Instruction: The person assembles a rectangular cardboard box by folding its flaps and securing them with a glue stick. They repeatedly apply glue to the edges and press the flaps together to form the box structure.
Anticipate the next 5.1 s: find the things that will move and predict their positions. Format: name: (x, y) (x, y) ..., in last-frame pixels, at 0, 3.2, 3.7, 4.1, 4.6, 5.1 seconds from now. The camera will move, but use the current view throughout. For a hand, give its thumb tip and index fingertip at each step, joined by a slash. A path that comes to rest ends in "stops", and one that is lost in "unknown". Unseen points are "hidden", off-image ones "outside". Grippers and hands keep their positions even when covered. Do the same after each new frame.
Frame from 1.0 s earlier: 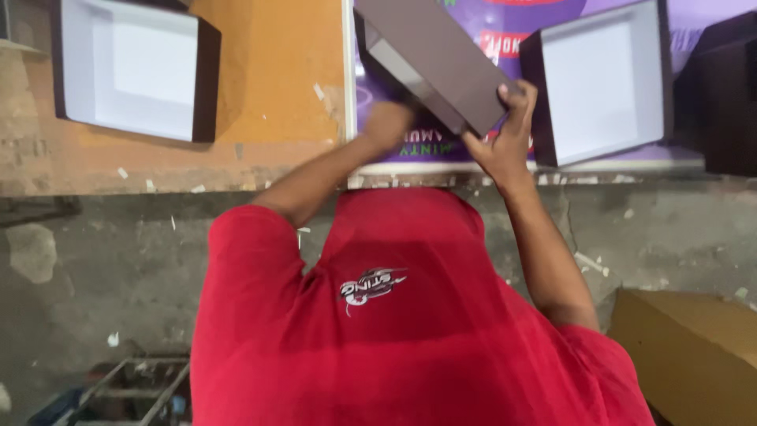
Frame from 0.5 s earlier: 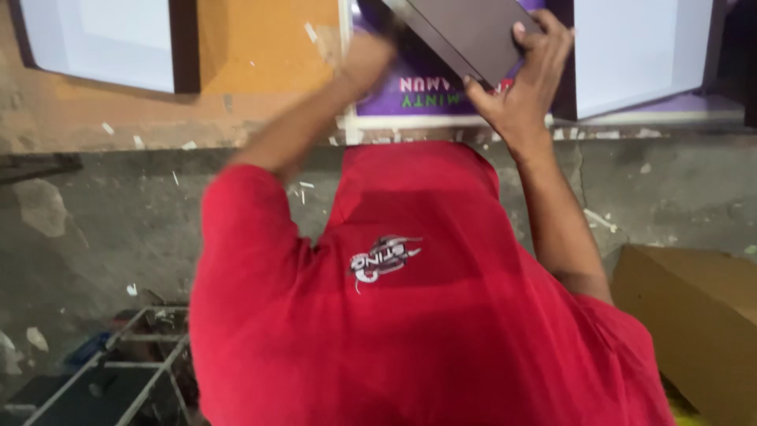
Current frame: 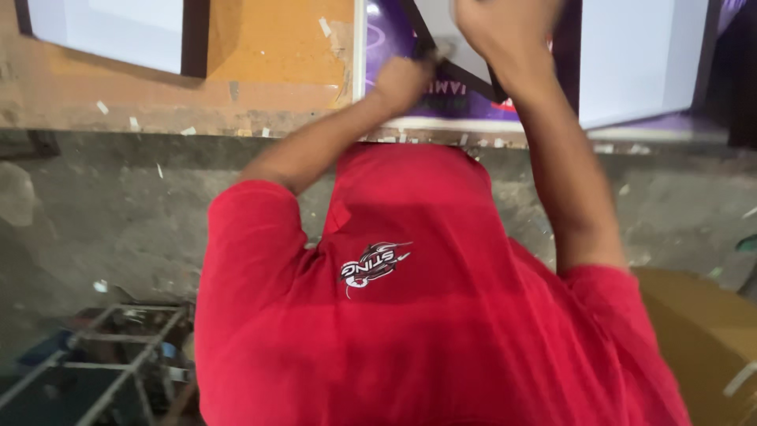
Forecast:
brown rectangular cardboard box: hidden (468, 70) (467, 69) (465, 67) (469, 73) (478, 85)
cream stick tool with blue tip: hidden hidden hidden hidden (423, 130) (473, 67)

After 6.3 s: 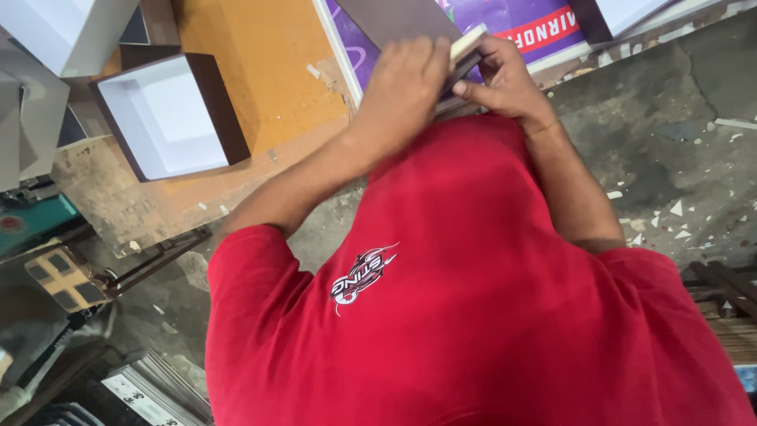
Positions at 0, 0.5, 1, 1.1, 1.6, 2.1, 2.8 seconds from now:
brown rectangular cardboard box: (405, 26) (409, 37) (431, 51) (408, 36) (455, 42) (459, 44) (427, 0)
cream stick tool with blue tip: (455, 51) (448, 75) (441, 97) (439, 102) (417, 43) outside (330, 60)
right hand: (455, 89)/(450, 51) (444, 76)/(437, 41) (445, 93)/(440, 49) (450, 89)/(444, 46) (480, 30)/outside (419, 11)/outside (455, 30)/outside

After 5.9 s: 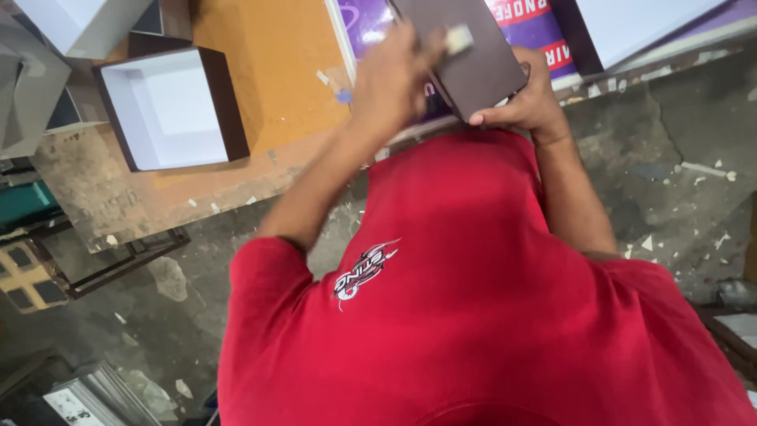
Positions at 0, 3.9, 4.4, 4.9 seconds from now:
brown rectangular cardboard box: (467, 57) (491, 28) (480, 31) (485, 32)
cream stick tool with blue tip: (414, 62) hidden (444, 67) hidden
left hand: (412, 73)/(436, 44) outside (446, 69)/(472, 42) (428, 14)/outside
right hand: (473, 118)/(480, 76) (485, 100)/(509, 63) (484, 103)/(505, 62) (482, 101)/(513, 55)

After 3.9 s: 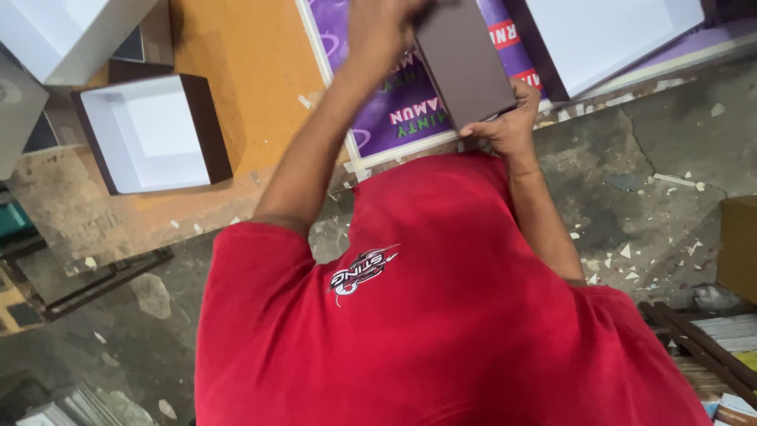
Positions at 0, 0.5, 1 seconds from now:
left hand: (429, 27)/(439, 5) (421, 102)/(444, 79) (403, 49)/(424, 17)

